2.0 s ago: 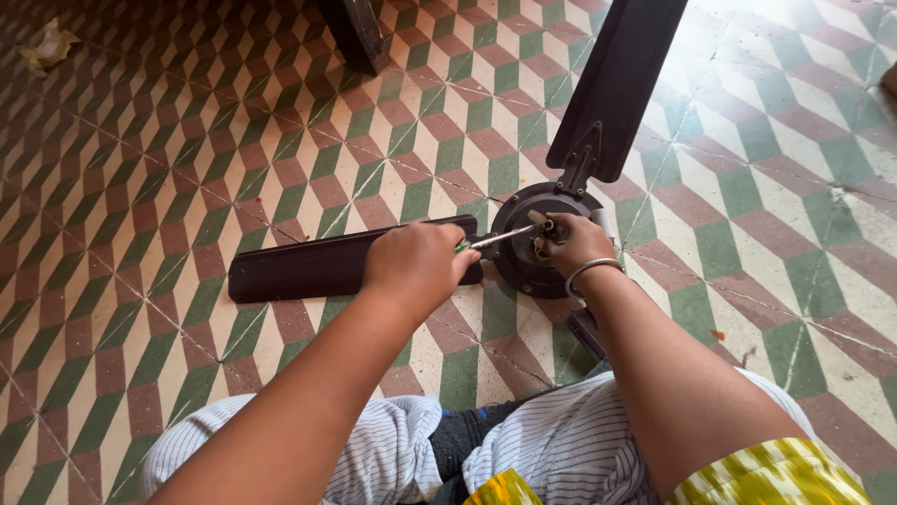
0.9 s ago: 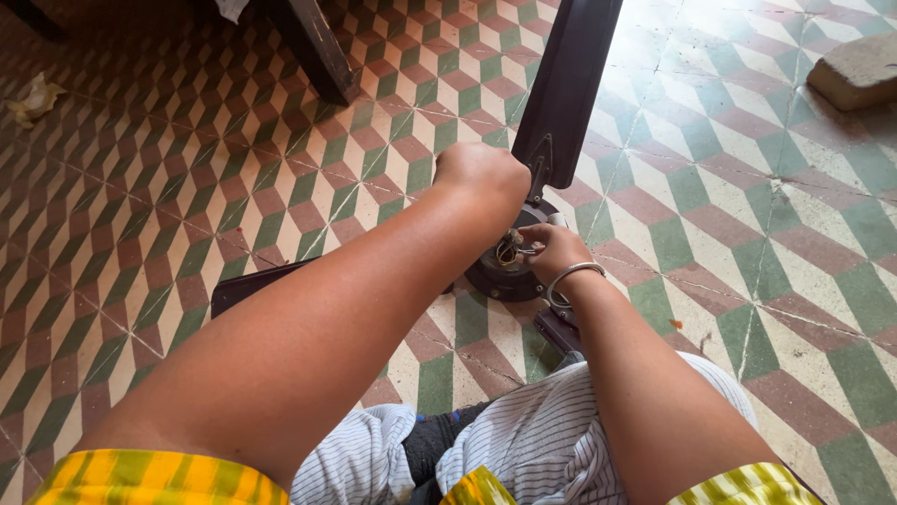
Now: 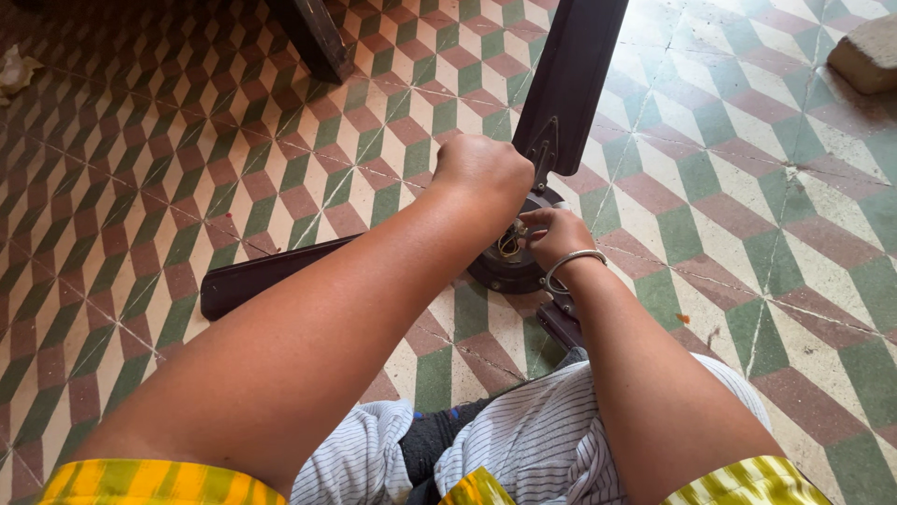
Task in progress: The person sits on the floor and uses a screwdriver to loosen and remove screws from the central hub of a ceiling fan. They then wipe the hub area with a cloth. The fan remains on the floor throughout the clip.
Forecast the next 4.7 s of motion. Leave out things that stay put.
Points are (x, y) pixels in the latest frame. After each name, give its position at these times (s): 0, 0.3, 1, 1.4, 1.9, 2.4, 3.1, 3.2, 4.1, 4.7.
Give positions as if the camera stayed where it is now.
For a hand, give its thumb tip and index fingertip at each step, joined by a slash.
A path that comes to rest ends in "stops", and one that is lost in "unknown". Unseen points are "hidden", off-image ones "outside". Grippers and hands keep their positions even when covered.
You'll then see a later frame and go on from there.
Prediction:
green-handled screwdriver: hidden hidden (488, 202) (486, 209) (450, 212) (415, 214) (482, 193) (487, 191) (501, 209) (456, 239)
left hand: (493, 201)/(495, 192) (513, 200)/(514, 194) (458, 172)/(475, 164) (458, 192)/(469, 181) (497, 191)/(504, 176) (399, 222)/(387, 214) (490, 228)/(473, 223) (493, 227)/(476, 223) (500, 241)/(486, 230) (450, 269)/(444, 245)

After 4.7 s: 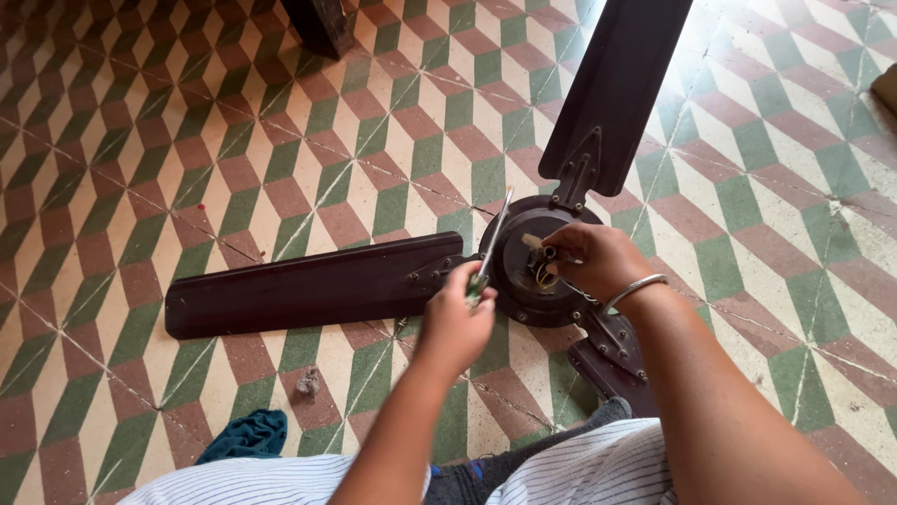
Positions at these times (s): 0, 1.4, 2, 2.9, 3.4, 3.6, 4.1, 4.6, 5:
green-handled screwdriver: (486, 261) (484, 306) (481, 415) stops
teal cloth: (248, 438) (248, 438) (248, 438) (105, 430) outside (575, 405) (563, 343) (556, 334) (552, 337)
left hand: (488, 299)/(478, 270) (474, 331)/(476, 332) (405, 380)/(402, 374) outside (387, 254)/(353, 248) (479, 260)/(472, 253) (551, 243)/(536, 235) (538, 253)/(532, 240) (541, 265)/(545, 239)
right hand: (555, 268)/(548, 243) (556, 268)/(552, 242) (578, 265)/(567, 236) (560, 266)/(559, 237) (569, 353)/(529, 305) (523, 309)/(528, 316) (566, 284)/(571, 255) (553, 274)/(557, 236) (559, 261)/(562, 245)

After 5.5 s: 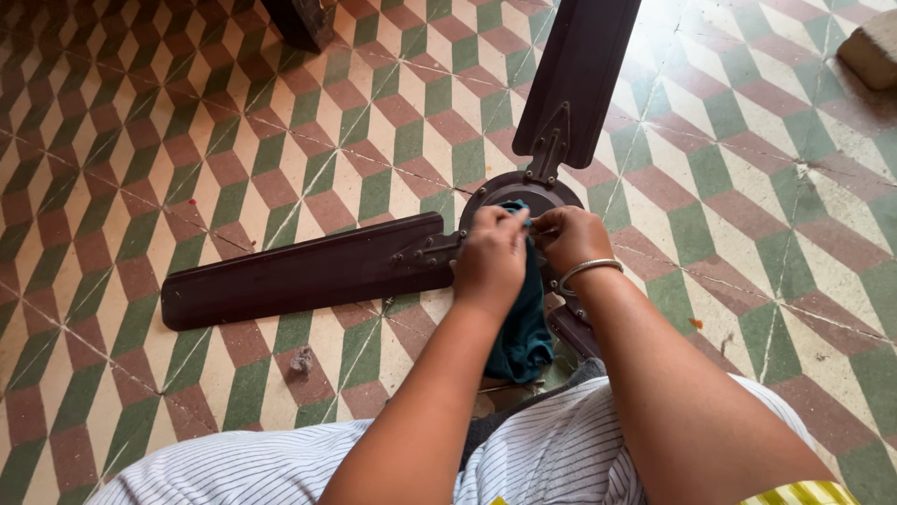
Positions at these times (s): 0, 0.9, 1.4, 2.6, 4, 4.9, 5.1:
teal cloth: (523, 314) (527, 316) (515, 310) (480, 321) (482, 317) (480, 318) (493, 321)
left hand: (521, 235)/(523, 217) (532, 225)/(510, 226) (509, 229)/(499, 224) (474, 279)/(452, 263) (506, 232)/(506, 218) (481, 225)/(496, 206) (494, 232)/(506, 213)

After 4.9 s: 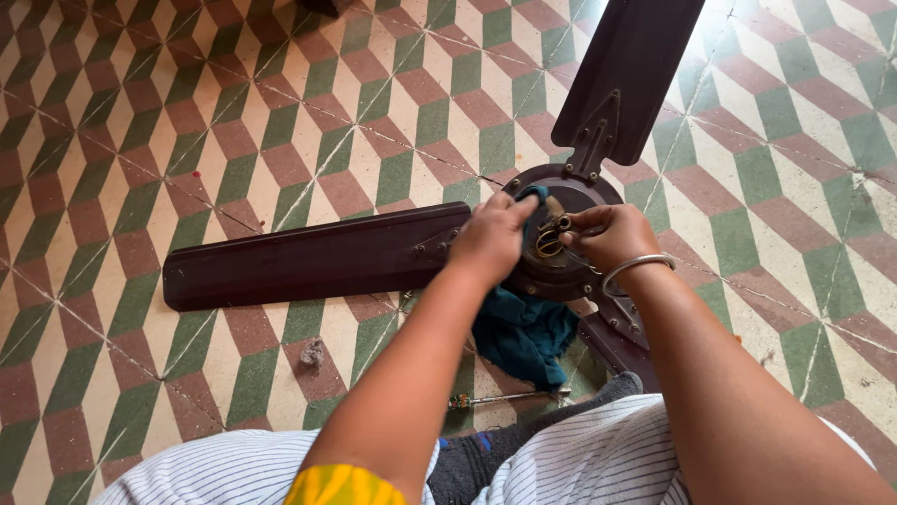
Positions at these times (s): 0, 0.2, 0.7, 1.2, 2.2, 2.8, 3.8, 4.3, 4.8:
teal cloth: (521, 323) (532, 326) (535, 327) (552, 330) (529, 320) (533, 298) (517, 310) (510, 315) (512, 307)
white cylindrical capacitor: hidden hidden hidden hidden (616, 242) hidden hidden (592, 235) hidden
left hand: (516, 219)/(533, 200) (529, 227)/(542, 207) (525, 264)/(540, 246) (556, 252)/(556, 242) (586, 262)/(587, 249) (622, 272)/(642, 230) (617, 238)/(614, 216) (584, 221)/(573, 215) (602, 262)/(593, 237)
right hand: (564, 239)/(573, 225) (563, 240)/(576, 225) (563, 242)/(574, 227) (565, 238)/(573, 225) (625, 226)/(635, 215) (620, 242)/(615, 226) (608, 230)/(598, 217) (590, 234)/(585, 224) (605, 221)/(590, 225)

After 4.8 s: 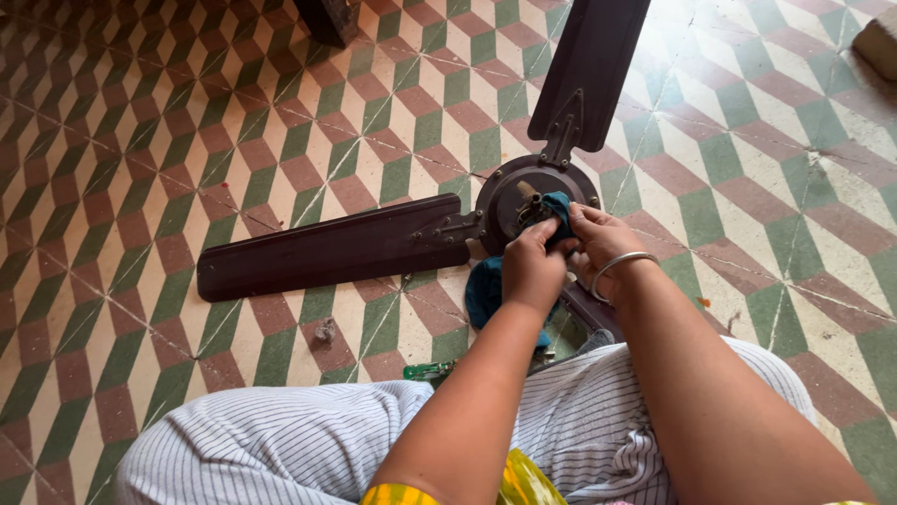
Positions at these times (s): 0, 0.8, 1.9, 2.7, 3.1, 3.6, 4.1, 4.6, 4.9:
teal cloth: (491, 285) (491, 283) (509, 278) (527, 287) (528, 292) (528, 295) (536, 298) (533, 305) (533, 305)
left hand: (569, 241)/(562, 219) (560, 238)/(565, 222) (537, 231)/(533, 223) (570, 234)/(560, 233) (568, 238)/(559, 240) (565, 238)/(555, 238) (539, 243)/(558, 213) (545, 233)/(562, 203) (542, 233)/(562, 205)
right hand: (574, 205)/(561, 210) (579, 195)/(569, 221) (583, 204)/(571, 199) (554, 231)/(553, 216) (553, 237)/(556, 219) (554, 240)/(553, 226) (560, 212)/(552, 207) (572, 212)/(566, 197) (573, 213)/(567, 200)

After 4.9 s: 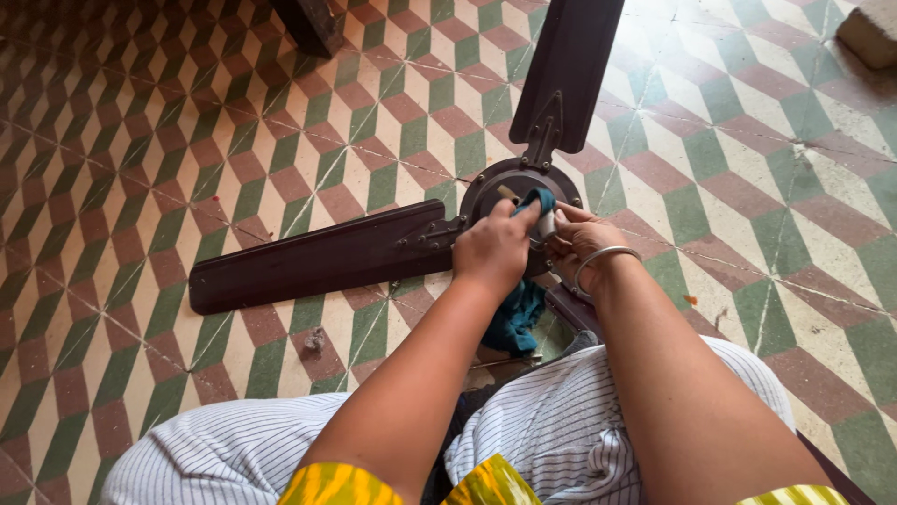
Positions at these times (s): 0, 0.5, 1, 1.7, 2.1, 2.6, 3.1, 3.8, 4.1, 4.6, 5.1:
teal cloth: (516, 309) (517, 310) (493, 287) (513, 310) (513, 310) (511, 308) (508, 308) (508, 301) (473, 297) (484, 306) (513, 306)
white cylindrical capacitor: (547, 222) (546, 227) (553, 212) (554, 214) (550, 216) (552, 223) (545, 214) (567, 201) (565, 186) (567, 201) (562, 210)
left hand: (522, 237)/(541, 209) (527, 242)/(535, 210) (445, 233)/(456, 232) (528, 249)/(556, 230) (525, 247)/(555, 230) (520, 235)/(546, 215) (524, 235)/(554, 222) (484, 270)/(494, 244) (518, 271)/(530, 235) (512, 277)/(523, 238) (495, 279)/(511, 238)
right hand: (556, 215)/(550, 203) (553, 213)/(544, 202) (555, 203)/(550, 200) (570, 207)/(554, 214) (568, 208)/(553, 221) (564, 210)/(550, 223) (556, 220)/(547, 227) (586, 193)/(573, 200) (580, 182)/(572, 181) (580, 198)/(575, 193) (575, 206)/(566, 202)

